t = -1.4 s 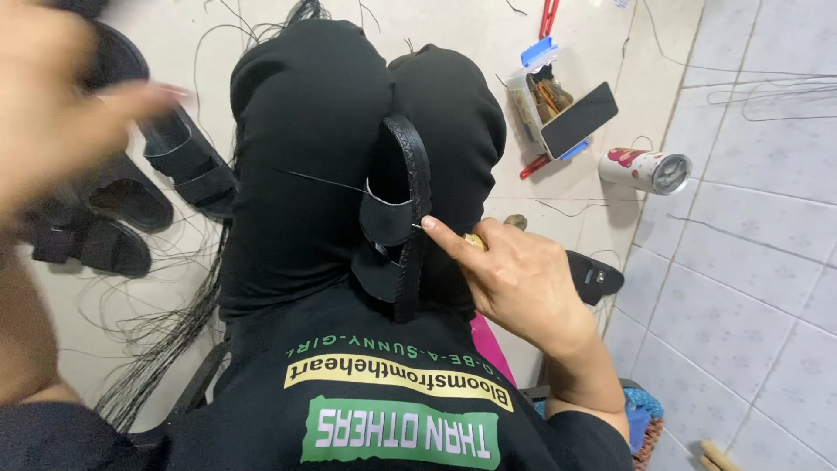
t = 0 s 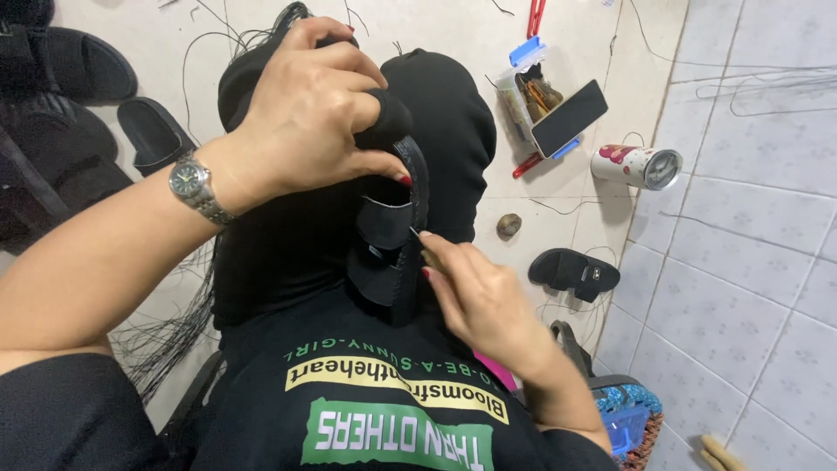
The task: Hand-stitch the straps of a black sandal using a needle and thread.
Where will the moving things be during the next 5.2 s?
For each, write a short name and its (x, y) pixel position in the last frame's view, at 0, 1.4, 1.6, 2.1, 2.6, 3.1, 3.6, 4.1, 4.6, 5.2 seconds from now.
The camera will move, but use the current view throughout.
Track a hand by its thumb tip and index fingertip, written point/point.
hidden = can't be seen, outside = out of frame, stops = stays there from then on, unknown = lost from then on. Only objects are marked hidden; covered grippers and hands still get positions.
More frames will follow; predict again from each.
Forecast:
wooden-handled stitching awl: (442, 259) (448, 277) (484, 288) (489, 267) (476, 263) (460, 257) (464, 239) (471, 246) (459, 256) (428, 237)
black stitching thread: hidden (384, 218) (436, 254) (439, 236) (440, 237) (408, 235) (308, 167) hidden hidden (370, 198)
left hand: (409, 186)/(348, 127) (363, 214)/(352, 215) (347, 188)/(339, 181) (341, 203)/(348, 175) (138, 141)/(120, 78) (349, 203)/(379, 221) (175, 59)/(97, 82) (405, 187)/(364, 137) (416, 191)/(366, 136) (322, 182)/(296, 194)
right hand: (431, 272)/(424, 237) (454, 298)/(447, 251) (493, 304)/(476, 282) (480, 250)/(472, 243) unknown

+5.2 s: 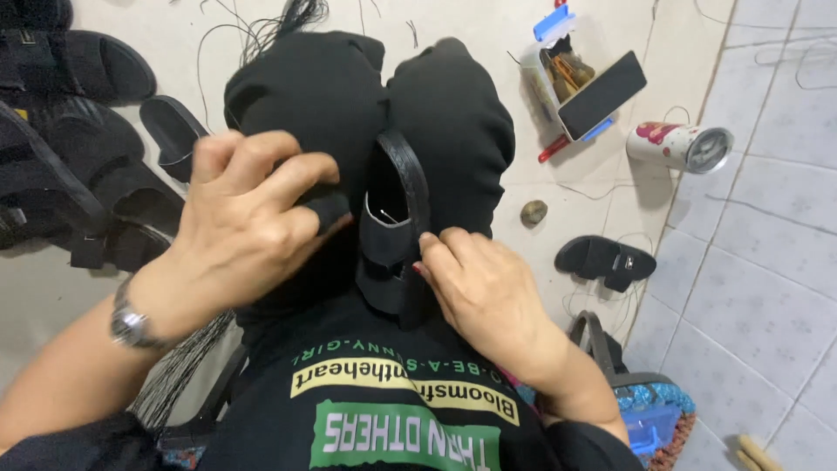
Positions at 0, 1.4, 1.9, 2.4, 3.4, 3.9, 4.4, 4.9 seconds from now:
wooden-handled stitching awl: (434, 255) (485, 269) (518, 276) (518, 293) (517, 264) (457, 270) (470, 264) (484, 257)
black stitching thread: (370, 220) (426, 264) (443, 271) (437, 269) (444, 253) (429, 250) (327, 211) (428, 245)
left hand: (319, 206)/(293, 219) (339, 218)/(351, 198) (353, 227)/(365, 206) (346, 218)/(350, 197) (355, 226)/(362, 208) (350, 225)/(356, 206) (242, 176)/(211, 215) (375, 212)/(403, 229)
right hand: (420, 268)/(427, 247) (450, 279)/(451, 279) (484, 295)/(482, 293) (483, 310)/(480, 312) (478, 273)/(473, 271) (446, 260)/(443, 254) (809, 282)/outside (443, 240)/(444, 247)

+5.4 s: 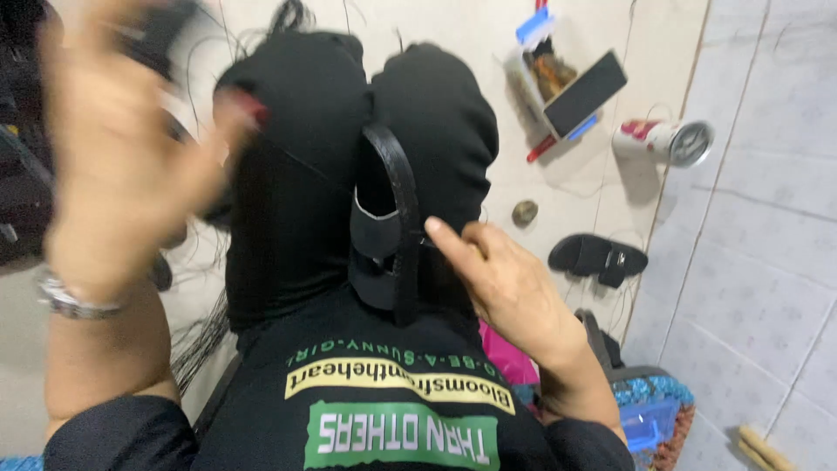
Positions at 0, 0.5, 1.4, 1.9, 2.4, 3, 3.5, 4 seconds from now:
wooden-handled stitching awl: (473, 249) (468, 251) (421, 237) (419, 260) (432, 270) (499, 269) (446, 267) (620, 259)
black stitching thread: (314, 170) hidden hidden (351, 193) (385, 226) (430, 253) (417, 227) (444, 230)
left hand: (249, 94)/(166, 80) (410, 176)/(369, 133) (412, 178)/(365, 134) (330, 256)/(356, 250) (360, 224)/(348, 227) (342, 212)/(356, 184) (340, 207)/(351, 187) (299, 225)/(301, 205)
right hand: (472, 261)/(437, 224) (472, 270)/(424, 219) (408, 249)/(404, 221) (409, 266)/(419, 239) (432, 292)/(434, 254) (447, 256)/(452, 235) (459, 227)/(476, 237) (645, 260)/(649, 214)

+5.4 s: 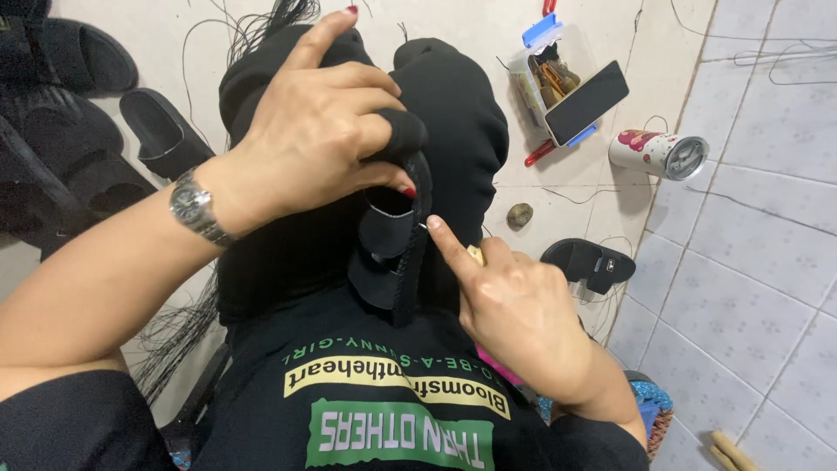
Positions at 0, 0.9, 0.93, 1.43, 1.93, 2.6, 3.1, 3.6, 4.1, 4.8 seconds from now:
wooden-handled stitching awl: (475, 255) (452, 254) (449, 253) (427, 241) (424, 256) (478, 269) (544, 273) (469, 269) (471, 239) (475, 253)
black stitching thread: hidden hidden hidden hidden (385, 224) (421, 250) (452, 227) (421, 228) (420, 219) hidden
left hand: (417, 186)/(375, 138) (418, 177)/(372, 129) (417, 179)/(370, 130) (344, 238)/(339, 216) (365, 224)/(326, 230) (345, 197)/(362, 167) (288, 168)/(282, 140) (324, 231)/(325, 209) (368, 144)/(393, 157) (401, 196)/(372, 153)
right hand: (477, 276)/(434, 222) (443, 263)/(427, 229) (436, 261)/(422, 227) (423, 250)/(429, 229) (418, 263)/(426, 241) (442, 262)/(443, 258) (543, 225)/(547, 232) (449, 251)/(453, 225) (428, 220)/(431, 230) (475, 271)/(431, 224)

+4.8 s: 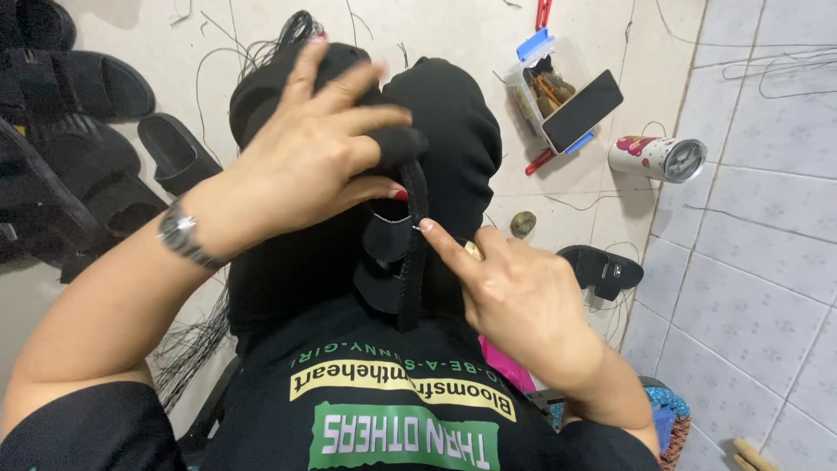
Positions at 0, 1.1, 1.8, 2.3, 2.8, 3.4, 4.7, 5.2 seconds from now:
black two-strap sandal: (395, 235) (384, 225) (384, 225) (384, 225) (384, 225) (384, 225) (384, 225) (382, 199)
wooden-handled stitching awl: (471, 250) (422, 254) (521, 295) (515, 256) outside (474, 243) (462, 227) (461, 234)
black stitching thread: hidden (332, 238) (443, 242) (445, 231) (449, 230) (413, 230) (352, 191) hidden
left hand: (397, 197)/(369, 158) (306, 240)/(289, 247) (364, 207)/(332, 211) (349, 215)/(359, 189) (110, 78)/(92, 81) (349, 156)/(379, 164) (332, 155)/(282, 119) (410, 168)/(383, 124)
right hand: (473, 267)/(427, 223) (417, 263)/(423, 237) (515, 305)/(508, 276) (492, 232)/(499, 244) outside (424, 229)/(429, 236) (457, 234)/(420, 207) (463, 249)/(420, 197)

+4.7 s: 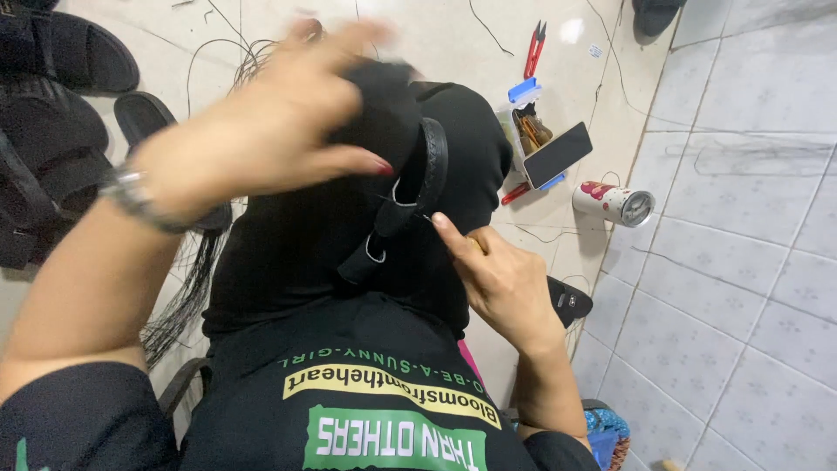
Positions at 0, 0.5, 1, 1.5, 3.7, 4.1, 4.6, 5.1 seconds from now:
black two-strap sandal: (402, 207) (411, 207) (412, 211) (421, 222) (413, 215) stops
wooden-handled stitching awl: (476, 242) (475, 249) (458, 249) (454, 259) (770, 326) (468, 271) (469, 249) (473, 254)
black stitching thread: (379, 196) hidden hidden hidden (466, 245) (431, 233) (434, 222) hidden
left hand: (366, 159)/(322, 118) (433, 182)/(416, 138) (440, 183)/(419, 134) (424, 214)/(382, 172) (147, 53)/(108, 3) (373, 213)/(330, 212) (416, 147)/(425, 170) (417, 185)/(379, 141)
right hand: (467, 248)/(442, 219) (473, 262)/(442, 210) (453, 259)/(447, 219) (441, 257)/(444, 229) (764, 298)/(768, 313) (443, 237)/(443, 246) (439, 232)/(442, 227) (463, 259)/(442, 223)

